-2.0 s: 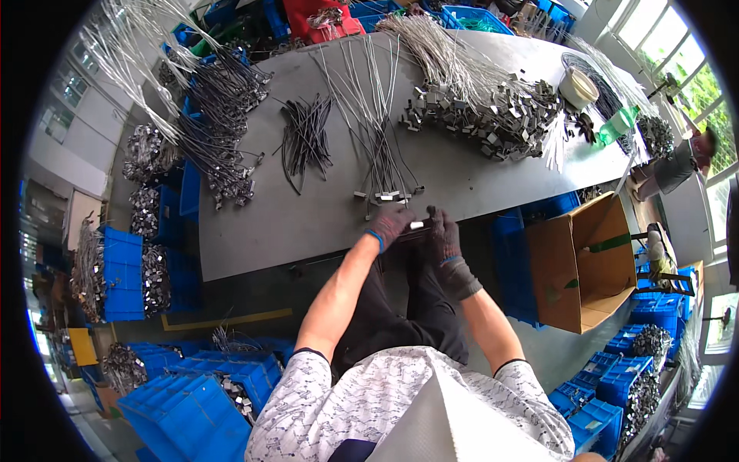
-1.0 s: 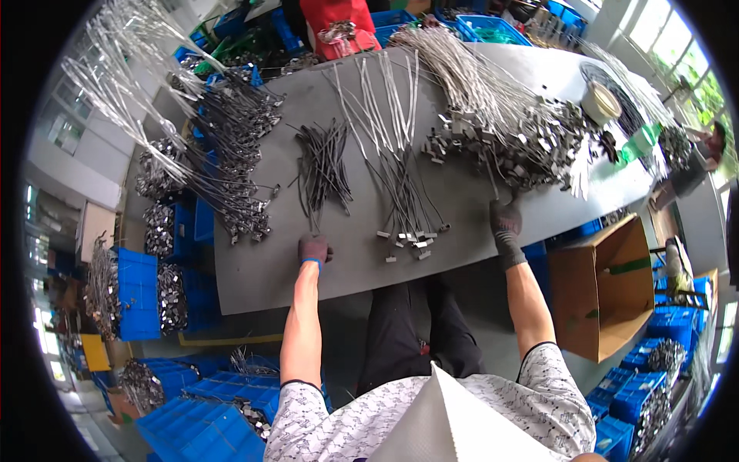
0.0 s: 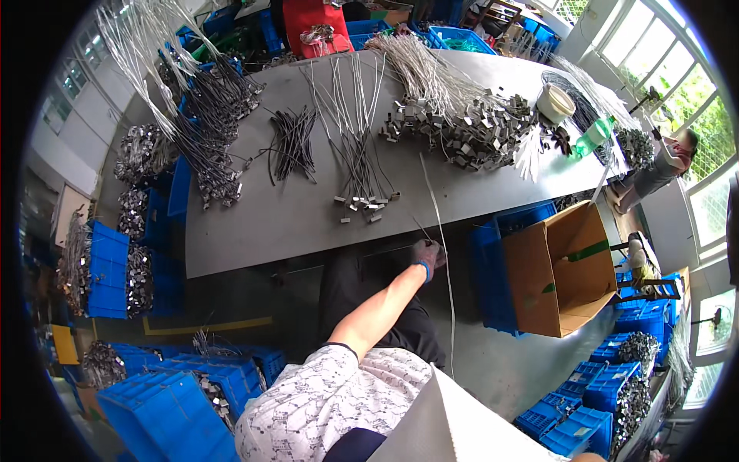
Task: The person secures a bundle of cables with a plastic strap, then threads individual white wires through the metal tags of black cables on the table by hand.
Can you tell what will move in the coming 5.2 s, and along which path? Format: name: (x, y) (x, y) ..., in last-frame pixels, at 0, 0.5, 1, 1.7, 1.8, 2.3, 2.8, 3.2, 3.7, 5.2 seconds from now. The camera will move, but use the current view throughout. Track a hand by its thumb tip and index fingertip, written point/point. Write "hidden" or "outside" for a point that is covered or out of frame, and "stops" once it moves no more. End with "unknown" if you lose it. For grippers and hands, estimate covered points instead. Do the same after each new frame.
white wire with metal tag: (448, 271) (433, 261) (422, 260) (412, 213) (404, 171) (366, 145) (366, 145) (366, 145) (366, 145) hidden
black sleeve tube: (421, 229) (375, 127) (363, 140) (404, 197) (413, 207) (376, 173) (376, 173) (376, 173) (376, 173) hidden
white wire with metal tag: hidden hidden hidden hidden hidden hidden hidden (452, 190) (468, 252) (444, 268)
black sleeve tube: hidden hidden hidden hidden hidden hidden (263, 163) (262, 166) (270, 168) (415, 215)
left hand: (435, 242)/(434, 240) (390, 147)/(395, 150) (377, 154)/(378, 156) (414, 226)/(411, 231) (427, 239)/(423, 242) (369, 195)/(371, 202) (273, 192)/(264, 189) (280, 188)/(277, 190) (293, 186)/(292, 189) (434, 236)/(433, 238)
right hand: (455, 392)/(455, 391) (467, 393)/(467, 392) (464, 391)/(465, 390) (447, 325)/(446, 320) (438, 280)/(436, 274) (393, 188)/(391, 186) (429, 158)/(437, 161) (451, 256)/(449, 251) (459, 389)/(463, 389) (458, 399)/(460, 396)

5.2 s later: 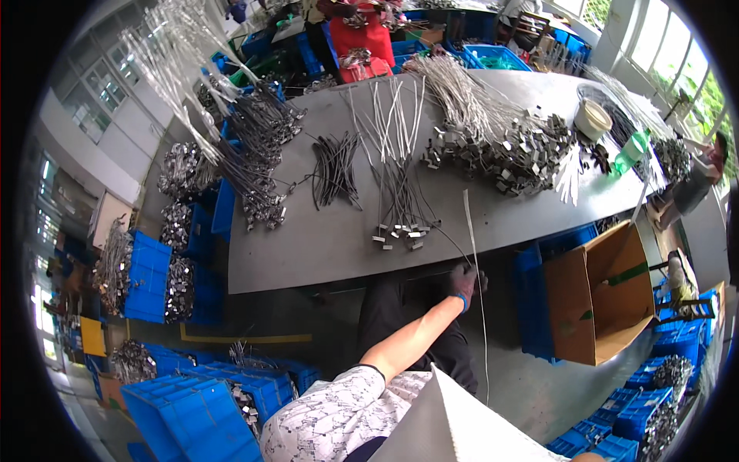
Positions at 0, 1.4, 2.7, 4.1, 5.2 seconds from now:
white wire with metal tag: (480, 295) (419, 192) hidden hidden hidden
black sleeve tube: (454, 243) (433, 235) hidden hidden hidden
left hand: (471, 264)/(471, 266) (448, 271)/(447, 274) (302, 187)/(301, 188) (463, 242)/(464, 244) (349, 152)/(350, 155)
right hand: (484, 425)/(486, 422) (457, 265)/(454, 260) (476, 180)/(480, 177) (491, 398)/(493, 397) (505, 387)/(502, 383)

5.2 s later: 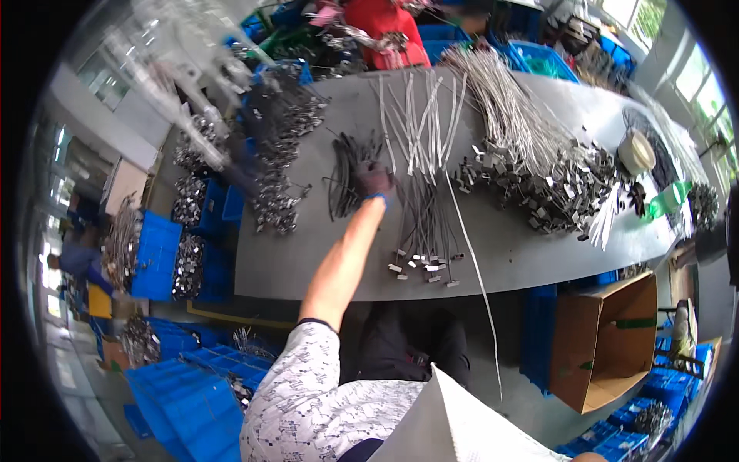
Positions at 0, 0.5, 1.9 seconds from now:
white wire with metal tag: (480, 277) (467, 185) (467, 185)
wire bundle with pink label: (346, 37) (346, 37) (451, 40)
left hand: (378, 163)/(378, 166) (350, 232)/(350, 239) (339, 231)/(342, 236)
right hand: (497, 418)/(495, 414) (472, 232)/(481, 224) (470, 79)/(469, 84)

